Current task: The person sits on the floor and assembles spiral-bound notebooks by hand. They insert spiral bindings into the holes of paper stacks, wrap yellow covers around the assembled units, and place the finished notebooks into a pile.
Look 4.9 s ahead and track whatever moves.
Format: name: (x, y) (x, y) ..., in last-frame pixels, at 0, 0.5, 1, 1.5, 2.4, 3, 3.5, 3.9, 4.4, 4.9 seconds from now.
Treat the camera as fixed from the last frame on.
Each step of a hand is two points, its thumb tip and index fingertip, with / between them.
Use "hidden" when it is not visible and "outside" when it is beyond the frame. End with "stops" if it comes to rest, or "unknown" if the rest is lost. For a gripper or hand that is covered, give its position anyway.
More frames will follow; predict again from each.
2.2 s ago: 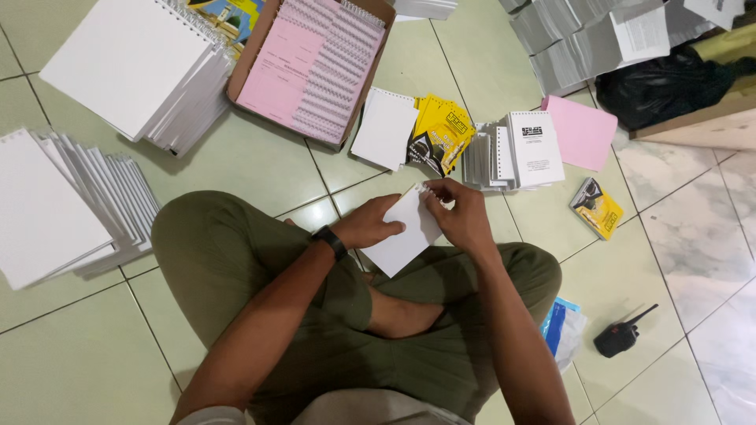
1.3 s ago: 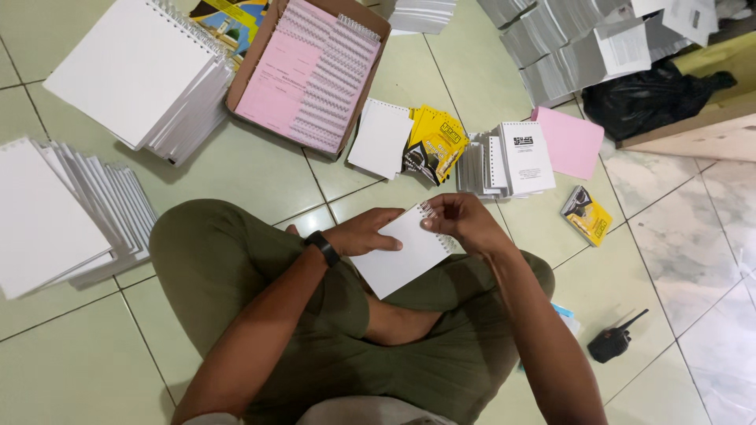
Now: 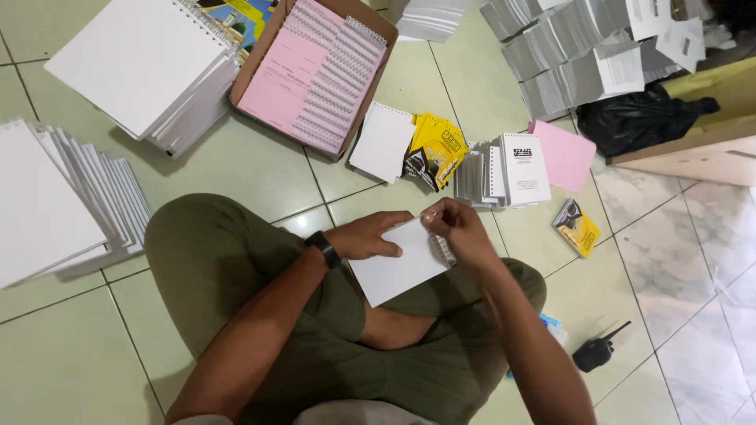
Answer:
white spiral notebook: (399, 262) (402, 261) (402, 260) (403, 261) (438, 290) (454, 292) (450, 298) (453, 308) (453, 312) (451, 319)
left hand: (400, 259)/(416, 226) (407, 263)/(422, 226) (408, 263)/(420, 225) (411, 264)/(426, 225) (410, 295)/(445, 285) (461, 332)/(472, 321) (431, 310)/(457, 306) (432, 325)/(455, 309) (417, 319)/(446, 308) (423, 328)/(449, 316)
right hand: (420, 223)/(424, 222) (429, 223)/(427, 220) (436, 222)/(430, 232) (436, 223)/(432, 232) (479, 310)/(469, 298) (490, 340)/(497, 339) (480, 345)/(475, 332) (470, 347)/(473, 339) (483, 344)/(475, 313) (484, 343)/(479, 325)

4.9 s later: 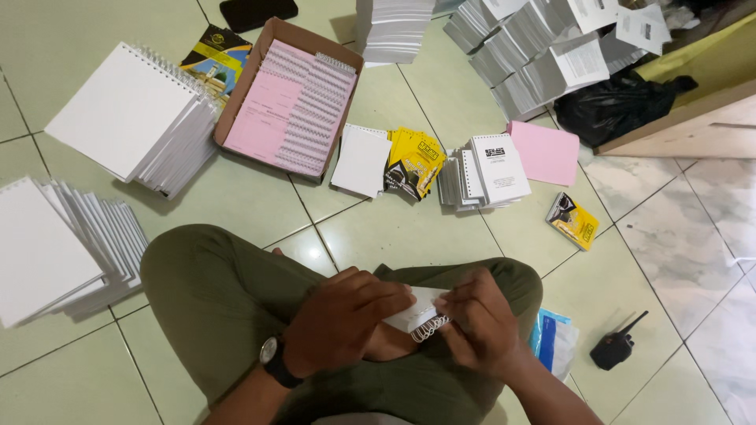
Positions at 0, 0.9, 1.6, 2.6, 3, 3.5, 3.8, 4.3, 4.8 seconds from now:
white spiral notebook: (413, 309) (410, 319) (413, 332) (409, 327) (408, 324) (413, 321) (408, 323) (408, 323) (389, 325)
left hand: (387, 320)/(412, 307) (377, 323)/(401, 316) (383, 342)/(405, 330) (396, 344)/(403, 324) (387, 333)/(408, 323) (379, 330)/(409, 320) (389, 340)/(400, 323) (395, 344)/(401, 326) (390, 371)/(412, 348)
right hand: (445, 328)/(442, 313) (449, 333)/(445, 313) (461, 343)/(457, 326) (450, 348)/(444, 326) (447, 346)/(443, 336) (444, 346)/(445, 334) (445, 338)/(456, 321) (455, 335)/(457, 325) (471, 357)/(467, 349)

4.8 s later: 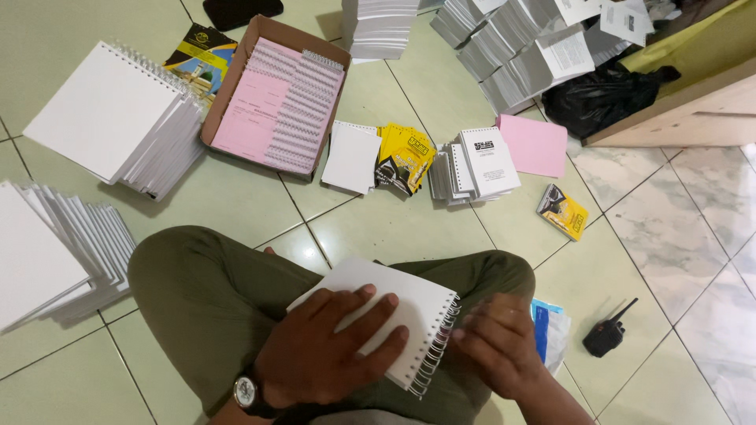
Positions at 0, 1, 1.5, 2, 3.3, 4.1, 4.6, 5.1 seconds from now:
white spiral notebook: (380, 319) (385, 298) (387, 303) (389, 295) (411, 320) (390, 335) (331, 352) (248, 337)
left hand: (382, 364)/(404, 340) (413, 347)/(411, 313) (418, 346)/(414, 316) (417, 332)/(429, 322) (366, 338)/(411, 317) (368, 330)/(386, 305) (319, 348)/(333, 320) (233, 346)/(253, 306)
right hand: (463, 347)/(459, 339) (436, 338)/(431, 326) (443, 336)/(453, 321) (463, 352)/(470, 350) (426, 330)/(426, 313) (411, 333)/(413, 303) (370, 328)/(378, 323) (309, 305)/(319, 298)

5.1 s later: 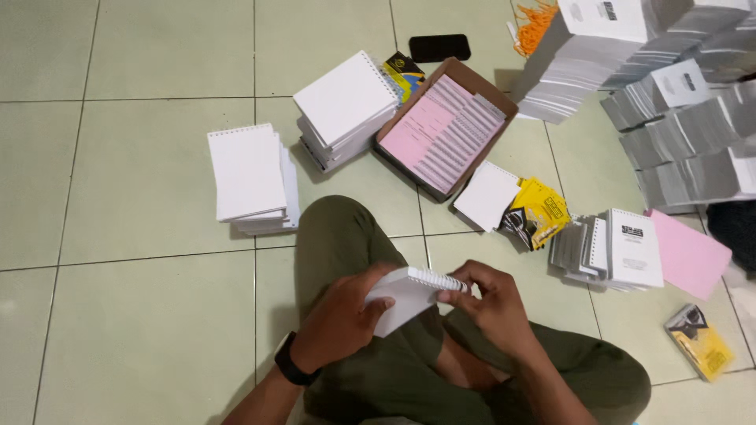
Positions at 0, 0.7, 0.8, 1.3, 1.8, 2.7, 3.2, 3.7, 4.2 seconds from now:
white spiral notebook: (408, 297) (233, 162) (235, 164) (244, 176) (199, 158) (177, 144) stops
pile of white spiral notebooks: (253, 178) (253, 178) (253, 181) (260, 192) (216, 175) (189, 154) stops
pile of white spiral notebooks: (347, 109) (347, 109) (347, 109) (347, 109) (347, 109) (347, 109) (339, 107) (301, 133) (274, 141)
left hand: (394, 299)/(402, 278) (238, 181)/(199, 144) (241, 184)/(197, 153) (207, 198)/(242, 209) (199, 186)/(205, 183) (275, 199)/(265, 199) (295, 105)/(301, 132) (267, 156)/(274, 154) (239, 174)/(252, 167)
right hand: (438, 300)/(448, 298) (249, 186)/(293, 167) (245, 165)/(295, 165) (283, 156)/(281, 177) (246, 139)/(252, 172) (418, 85)/(403, 90) (342, 50)/(335, 88) (280, 78)/(292, 123) (291, 62)/(275, 106)

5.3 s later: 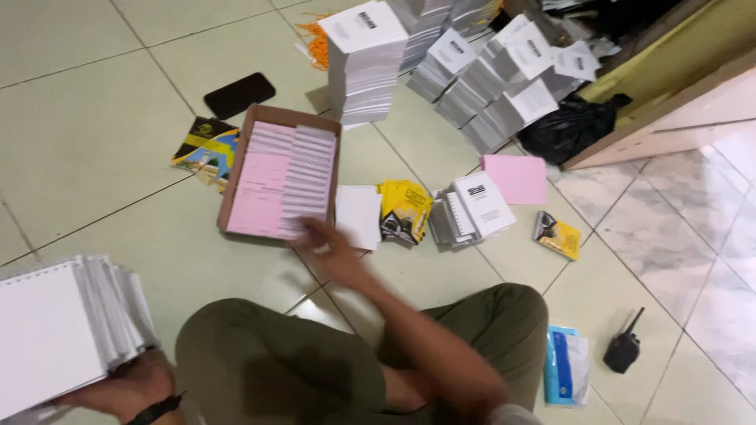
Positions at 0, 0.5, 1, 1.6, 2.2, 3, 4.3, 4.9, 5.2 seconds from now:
punched paper stack with printed logo: (483, 203) (473, 205) (465, 221) (374, 264) (383, 265) (327, 251) (299, 248) (308, 257) (332, 263)
yellow and black notebook cover: (405, 213) (405, 213) (405, 213) (405, 213) (405, 213) (397, 207) (304, 249) (312, 258) (330, 268)
white punched cover sheet: (358, 215) (358, 215) (358, 215) (358, 215) (358, 215) (358, 215) (350, 209) (355, 216) (333, 260)
left hand: (42, 397)/(53, 333) (225, 353)/(175, 354) (388, 300)/(371, 264) (370, 275)/(356, 257) (372, 275)/(365, 264) (324, 254)/(316, 241) (296, 249)/(284, 243) (303, 252)/(289, 247) (328, 252)/(317, 240)
right hand: (295, 252)/(300, 225) (475, 214)/(499, 198) (460, 238)/(481, 222) (385, 278)/(382, 272) (392, 287)/(394, 282) (407, 244)/(399, 221) (358, 251)/(346, 233) (383, 222)/(377, 219) (346, 300)/(336, 284)

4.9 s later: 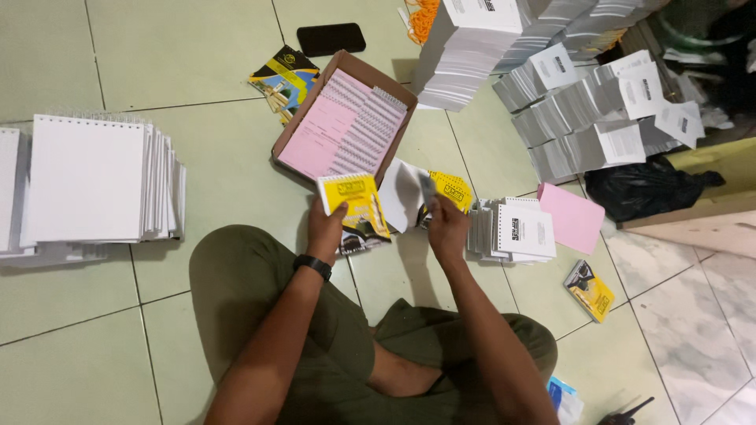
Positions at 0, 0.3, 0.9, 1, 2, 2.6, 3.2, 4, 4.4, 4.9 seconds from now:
punched paper stack with printed logo: (352, 213) (374, 226) (396, 243) (397, 243) (397, 206) (346, 140) (283, 114) (289, 110) (339, 144) (345, 173)
yellow and black notebook cover: (356, 215) (370, 231) hidden hidden hidden hidden hidden hidden hidden hidden
white punched cover sheet: (408, 192) (375, 224) (396, 241) (397, 241) (396, 207) (347, 141) (283, 115) (289, 111) (339, 145) (345, 173)
bunch of white spiral bindings: hidden hidden hidden hidden hidden (355, 88) (347, 83) (396, 70) (424, 234) (461, 251)
single white spiral binding: hidden hidden hidden hidden hidden hidden hidden hidden (411, 239) (393, 272)
left hand: (351, 205)/(338, 196) (376, 214)/(368, 200) (389, 252)/(392, 231) (386, 254)/(390, 234) (393, 205)/(373, 182) (340, 137)/(334, 123) (279, 110)/(253, 106) (288, 109)/(262, 98) (342, 144)/(326, 122) (346, 172)/(337, 154)
right hand: (435, 207)/(430, 203) (376, 265)/(372, 247) (402, 268)/(407, 252) (404, 267)/(407, 249) (394, 236)/(402, 233) (341, 103)/(350, 78) (340, 98)/(341, 83) (378, 78)/(383, 80) (410, 251)/(412, 244) (451, 261)/(450, 259)

